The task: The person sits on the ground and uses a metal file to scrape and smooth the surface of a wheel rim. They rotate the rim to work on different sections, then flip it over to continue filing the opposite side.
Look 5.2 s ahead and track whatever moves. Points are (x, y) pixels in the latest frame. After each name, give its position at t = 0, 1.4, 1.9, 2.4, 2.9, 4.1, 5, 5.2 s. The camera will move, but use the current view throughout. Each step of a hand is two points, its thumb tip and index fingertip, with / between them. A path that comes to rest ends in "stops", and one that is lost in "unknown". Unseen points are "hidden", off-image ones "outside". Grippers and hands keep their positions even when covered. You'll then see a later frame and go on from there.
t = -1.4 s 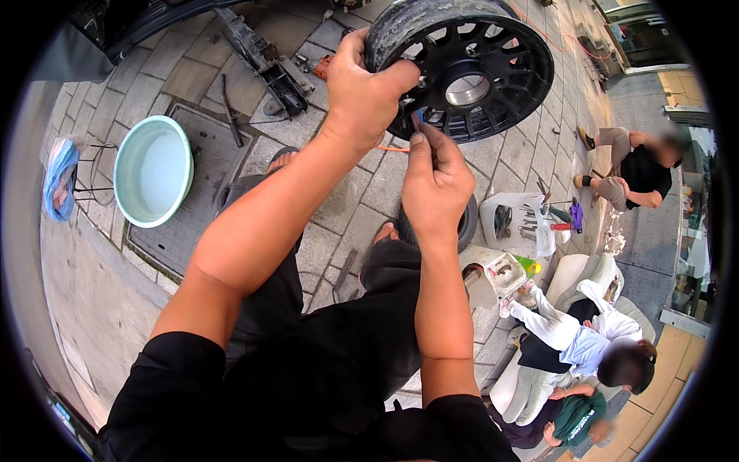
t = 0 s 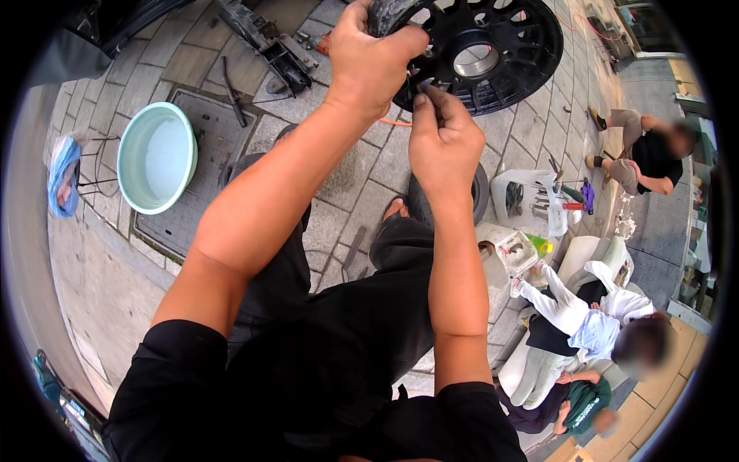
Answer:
black wheel rim: (471, 49) (465, 31) (450, 11) (457, 9) (469, 20) (473, 42) (479, 45) (479, 52)
small metal file: (420, 92) (471, 101) (472, 95) (466, 94) (436, 77) (423, 88) (464, 93) (457, 101)
left hand: (420, 36)/(404, 8) (372, 24)/outside (371, 10)/outside (375, 14)/outside (390, 22)/outside (417, 30)/outside (408, 31)/(409, 11) (408, 34)/(408, 14)
right hand: (424, 102)/(423, 92) (472, 128)/(480, 115) (474, 125)/(487, 108) (468, 119)/(480, 107) (437, 101)/(442, 81) (427, 108)/(428, 89) (438, 115)/(445, 98) (433, 128)/(445, 106)

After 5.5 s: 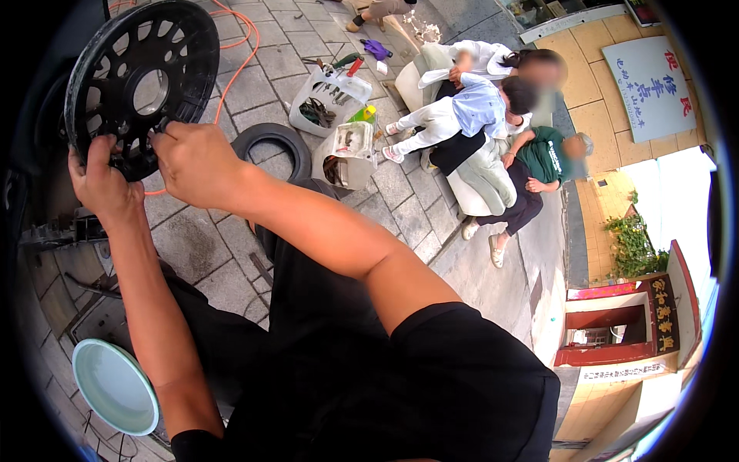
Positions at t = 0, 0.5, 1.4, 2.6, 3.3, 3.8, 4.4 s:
black wheel rim: (144, 88) (156, 105) (130, 92) (149, 83) (126, 91) (109, 97) (130, 87)
small metal file: (157, 131) (160, 138) hidden (170, 174) (164, 176) (172, 181) (171, 169)
left hand: (106, 136)/(95, 127) (110, 129)/(104, 121) (88, 175)/(72, 140) (111, 155)/(89, 126) (87, 170)/(70, 125) (75, 175)/(64, 125) (89, 174)/(72, 119)
right hand: (164, 157)/(159, 144) (173, 151)/(165, 140) (258, 67)/(245, 71) (174, 175)/(155, 139) (166, 180)/(143, 148) (168, 177)/(151, 165) (167, 171)/(152, 144)

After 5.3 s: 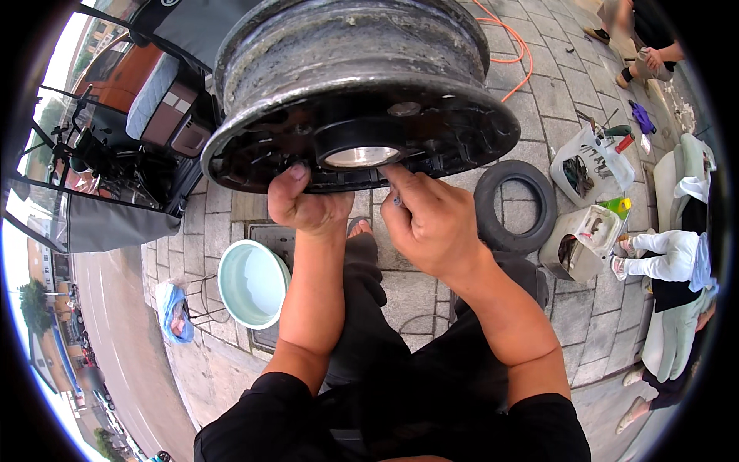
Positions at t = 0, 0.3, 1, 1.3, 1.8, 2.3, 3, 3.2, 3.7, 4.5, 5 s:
black wheel rim: (360, 102) (386, 104) (338, 88) (328, 88) (323, 87) (348, 81) (356, 81) (356, 84) (363, 85) (365, 90) (359, 90)
small metal file: (398, 200) (403, 190) (442, 196) (426, 198) (418, 186) (405, 173) (412, 163) (406, 154) (406, 153) (384, 158) (383, 156)
left hand: (297, 176)/(290, 107) (314, 171)/(302, 101) (298, 142)/(298, 97) (296, 138)/(301, 108) (292, 138)/(295, 115) (304, 146)/(294, 121) (310, 149)/(299, 121) (309, 148)/(300, 121) (313, 146)/(301, 121) (311, 148)/(302, 122) (321, 141)/(302, 114)
right hand: (394, 198)/(386, 166) (401, 195)/(393, 162) (424, 189)/(415, 179) (411, 203)/(406, 189) (412, 203)/(406, 184) (412, 194)/(405, 171) (419, 183)/(414, 159) (417, 176)/(412, 151) (429, 162)/(407, 167) (389, 173)/(392, 157) (384, 161)/(386, 152)

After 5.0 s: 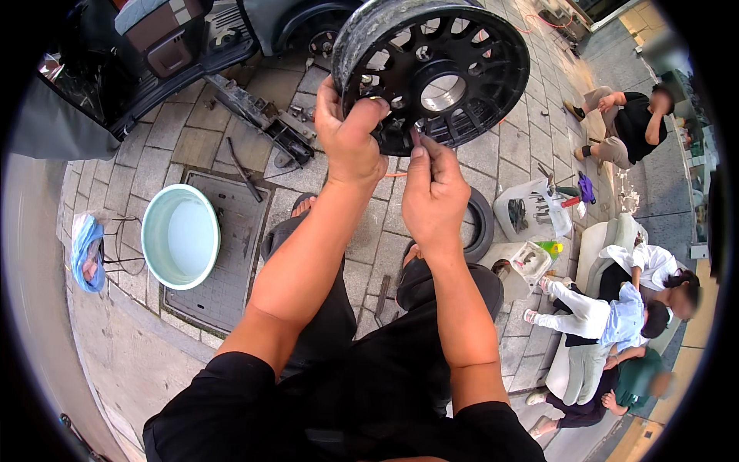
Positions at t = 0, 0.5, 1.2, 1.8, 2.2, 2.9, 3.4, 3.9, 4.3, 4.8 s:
black wheel rim: (434, 76) (423, 68) (414, 66) (423, 68) (424, 76) (425, 78) (441, 85) (429, 76) (424, 72) (434, 74)
small metal file: (417, 139) (411, 133) (405, 127) (411, 129) (410, 126) (413, 121) (433, 133) (432, 133) (418, 121) (420, 122)
left hand: (380, 100)/(361, 68) (368, 91)/(346, 64) (366, 86)/(345, 62) (362, 86)/(348, 62) (362, 88)/(357, 73) (366, 89)/(363, 76) (367, 93)/(364, 71) (361, 90)/(364, 73) (357, 89)/(355, 70) (369, 92)/(360, 70)
right hand: (419, 142)/(418, 136) (414, 137)/(414, 128) (409, 131)/(410, 125) (416, 145)/(418, 134) (416, 141)/(416, 124) (421, 145)/(421, 129) (438, 154)/(443, 141) (437, 153)/(442, 141) (417, 147)/(419, 133) (419, 141)/(420, 125)

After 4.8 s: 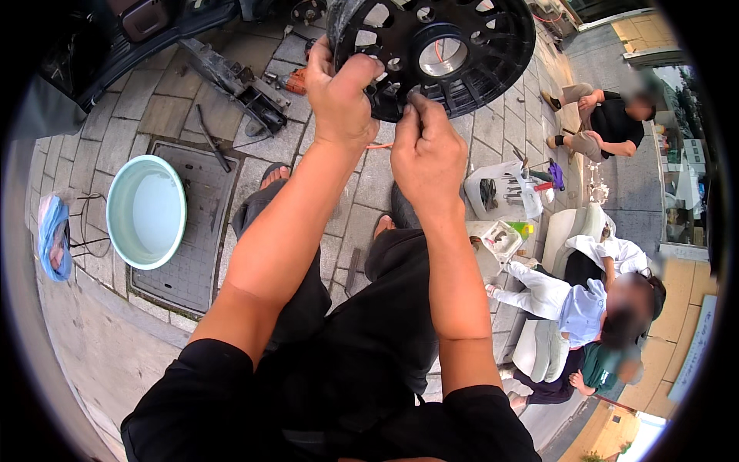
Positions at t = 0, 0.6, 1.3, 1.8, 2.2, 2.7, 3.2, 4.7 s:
small metal file: (412, 96) (407, 106) (403, 90) (400, 98) (397, 90) (402, 94) (407, 99) (405, 104)
left hand: (365, 60)/(355, 38) (367, 57)/(362, 44) (364, 50)/(357, 30) (368, 47)/(357, 27) (359, 46)/(351, 26) (366, 52)/(359, 39) (370, 53)/(365, 41) (387, 65)/(373, 44)

